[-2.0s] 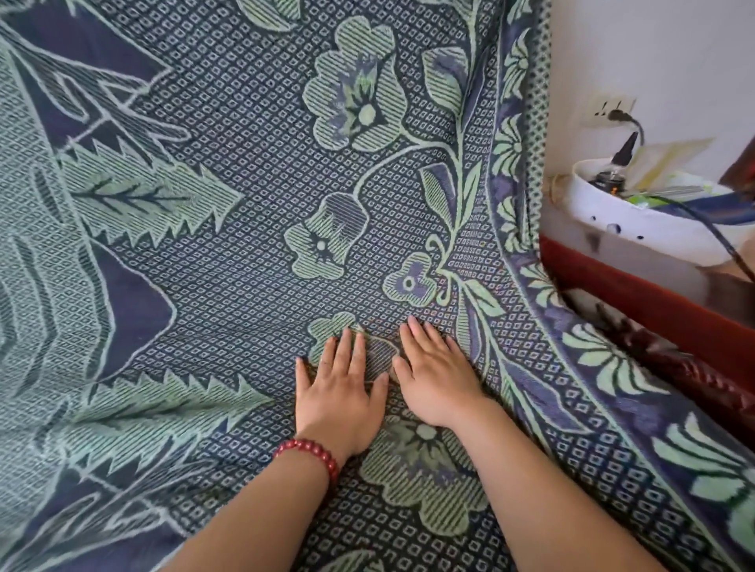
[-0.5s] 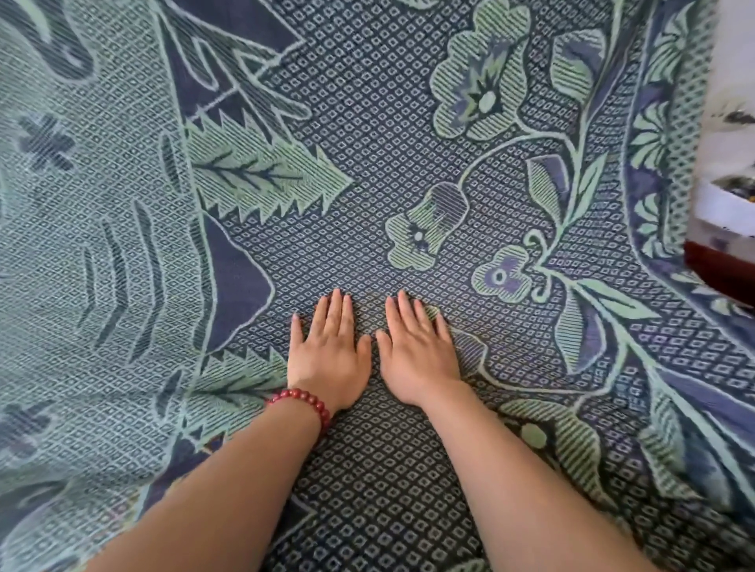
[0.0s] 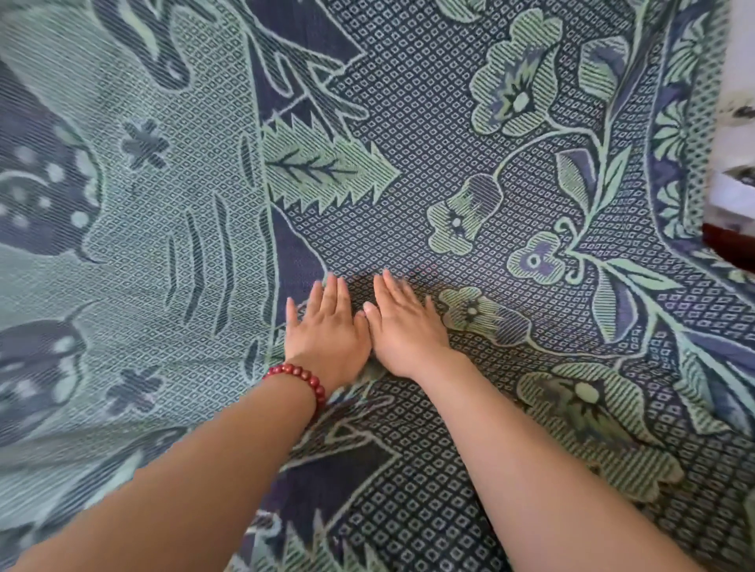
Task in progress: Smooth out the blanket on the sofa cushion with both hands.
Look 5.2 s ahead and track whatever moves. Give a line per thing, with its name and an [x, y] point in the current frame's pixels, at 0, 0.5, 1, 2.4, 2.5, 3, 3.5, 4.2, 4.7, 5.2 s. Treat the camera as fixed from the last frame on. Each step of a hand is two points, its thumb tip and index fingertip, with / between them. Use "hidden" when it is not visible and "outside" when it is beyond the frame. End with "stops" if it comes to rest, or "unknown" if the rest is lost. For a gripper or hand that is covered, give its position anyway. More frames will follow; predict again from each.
green and purple patterned blanket: [201, 283] [199, 282] [179, 290] [202, 260] [200, 264] [185, 269] [195, 261] [184, 269] [165, 276] [158, 279]
left hand: [361, 306]/[340, 273] [316, 322]/[298, 289] [270, 338]/[256, 298] [196, 299]/[181, 270] [193, 300]/[178, 273] [147, 321]/[134, 290] [162, 316]/[151, 291] [109, 317]/[99, 284] [44, 339]/[40, 305] [27, 321]/[30, 285]
right hand: [369, 301]/[379, 271] [324, 317]/[337, 287] [280, 331]/[303, 300] [204, 298]/[226, 271] [202, 299]/[224, 272] [161, 314]/[185, 285] [173, 308]/[194, 277] [114, 306]/[138, 273] [54, 322]/[87, 290] [41, 310]/[75, 280]

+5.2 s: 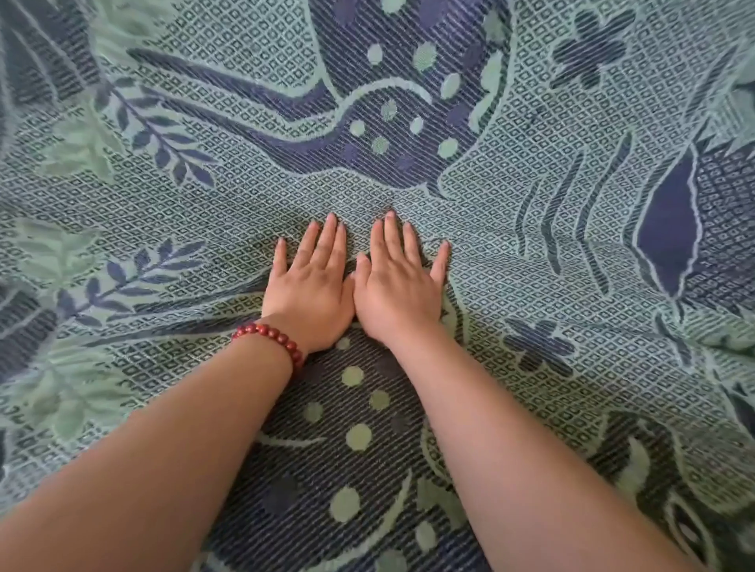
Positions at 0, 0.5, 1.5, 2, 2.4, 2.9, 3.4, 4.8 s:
green and purple patterned blanket: [513, 230] [504, 233] [464, 215] [425, 213] [398, 214] [396, 224] [392, 219] [278, 211]
left hand: [356, 263]/[340, 217] [342, 270]/[329, 220] [238, 243]/[225, 196] [135, 240]/[129, 190] [152, 239]/[152, 194] [87, 246]/[81, 194] [50, 235]/[38, 183] outside
right hand: [366, 251]/[381, 214] [349, 260]/[367, 224] [250, 234]/[273, 193] [141, 229]/[173, 192] [163, 226]/[189, 189] [102, 237]/[139, 199] [66, 230]/[104, 190] outside/[37, 193]

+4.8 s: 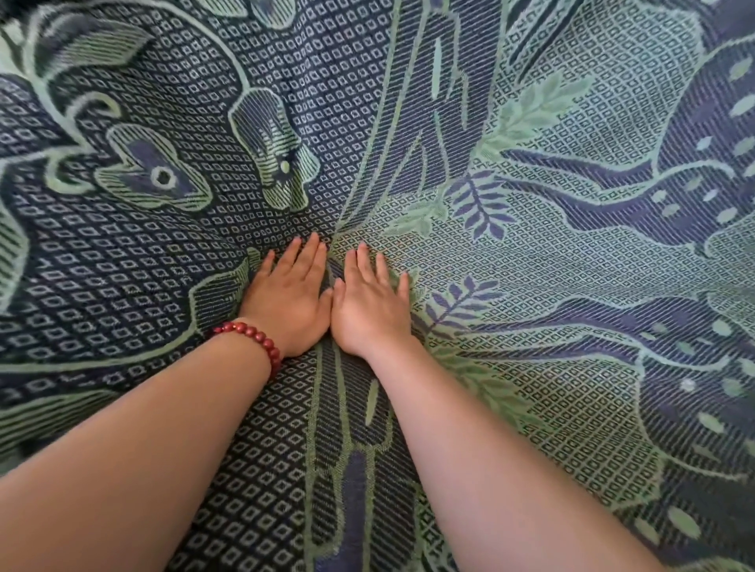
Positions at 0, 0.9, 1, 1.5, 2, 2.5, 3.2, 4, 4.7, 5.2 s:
green and purple patterned blanket: [731, 277] outside outside outside outside outside outside outside outside outside
left hand: [334, 281]/[323, 237] [337, 290]/[327, 242] [345, 301]/[336, 255] [349, 367]/[332, 312] [329, 471]/[302, 387] [320, 544]/[295, 438] outside/[286, 485] outside/[368, 522] outside/[670, 550] outside/[728, 564]
right hand: [340, 278]/[354, 243] [342, 296]/[360, 264] [348, 310]/[368, 276] [360, 364]/[379, 311] [346, 461]/[373, 384] [331, 542]/[356, 440] outside/[386, 483] outside/[441, 510] outside/[648, 519] outside/[752, 526]

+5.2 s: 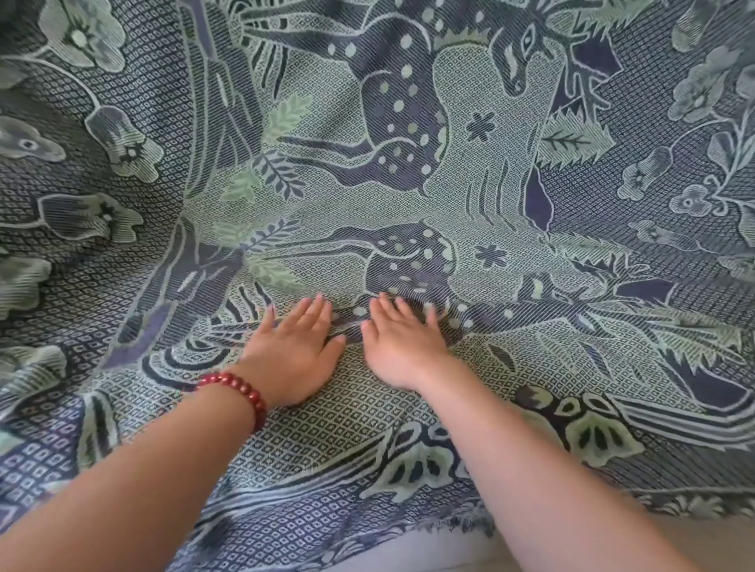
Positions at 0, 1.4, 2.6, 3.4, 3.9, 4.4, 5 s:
green and purple patterned blanket: [462, 212] [493, 207] [542, 216] [558, 218] [573, 215] [592, 220] [594, 214]
left hand: [347, 330]/[336, 295] [465, 315]/[438, 289] [592, 345]/[574, 308] [707, 390]/[639, 329] [663, 351]/[617, 304] [697, 358]/[630, 306] [752, 342]/[667, 289]
right hand: [363, 320]/[373, 293] [465, 316]/[468, 291] [567, 316]/[552, 292] [606, 300]/[590, 280] [648, 309]/[634, 283] [676, 318]/[657, 293] [695, 295]/[676, 273]

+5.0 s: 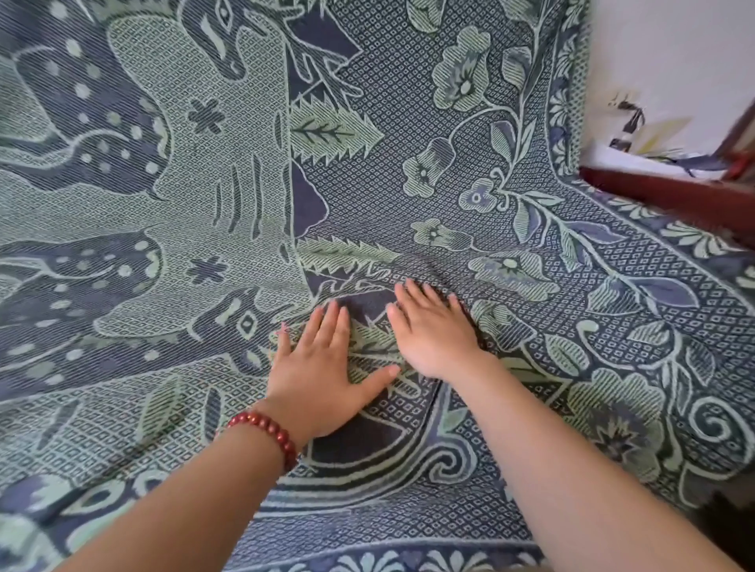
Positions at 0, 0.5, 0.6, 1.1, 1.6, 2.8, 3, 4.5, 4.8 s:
green and purple patterned blanket: [215, 212] [232, 213] [233, 212] [253, 213] [290, 221] [274, 208] [266, 213] [246, 205] [229, 207]
left hand: [397, 362]/[345, 299] [450, 367]/[407, 301] [475, 362]/[430, 297] [494, 360]/[454, 308] [555, 367]/[530, 313] [539, 299]/[488, 256] [549, 322]/[491, 275] [435, 308]/[408, 271] [387, 343]/[351, 296]
right hand: [387, 304]/[394, 278] [438, 289]/[441, 264] [463, 286]/[465, 264] [473, 307]/[476, 279] [523, 310]/[522, 283] [506, 248]/[504, 230] [520, 262]/[517, 247] [444, 287]/[453, 265] [396, 338]/[404, 301]

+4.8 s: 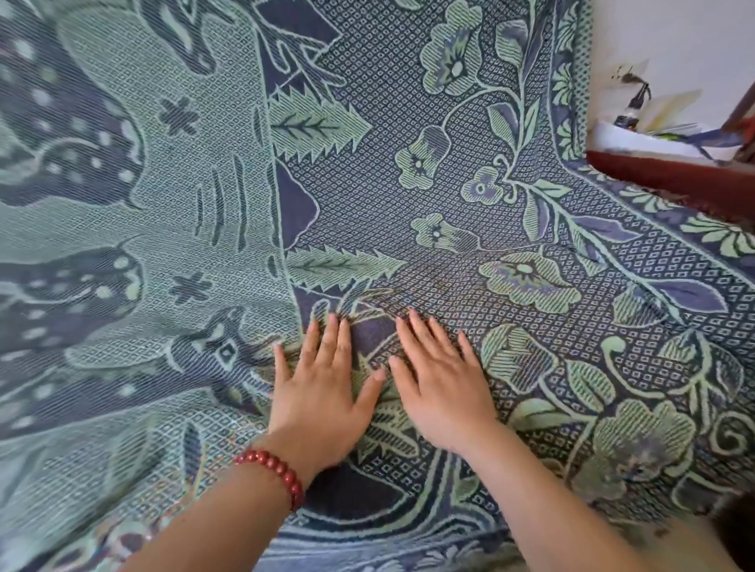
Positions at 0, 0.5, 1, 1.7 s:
green and purple patterned blanket: [198, 224] [138, 226] [104, 240] [106, 244]
left hand: [381, 364]/[341, 311] [213, 422]/[192, 355] [154, 436]/[127, 360] [107, 420]/[93, 343]
right hand: [391, 356]/[399, 311] [194, 460]/[217, 386] [230, 433]/[253, 358] [199, 394]/[233, 331]

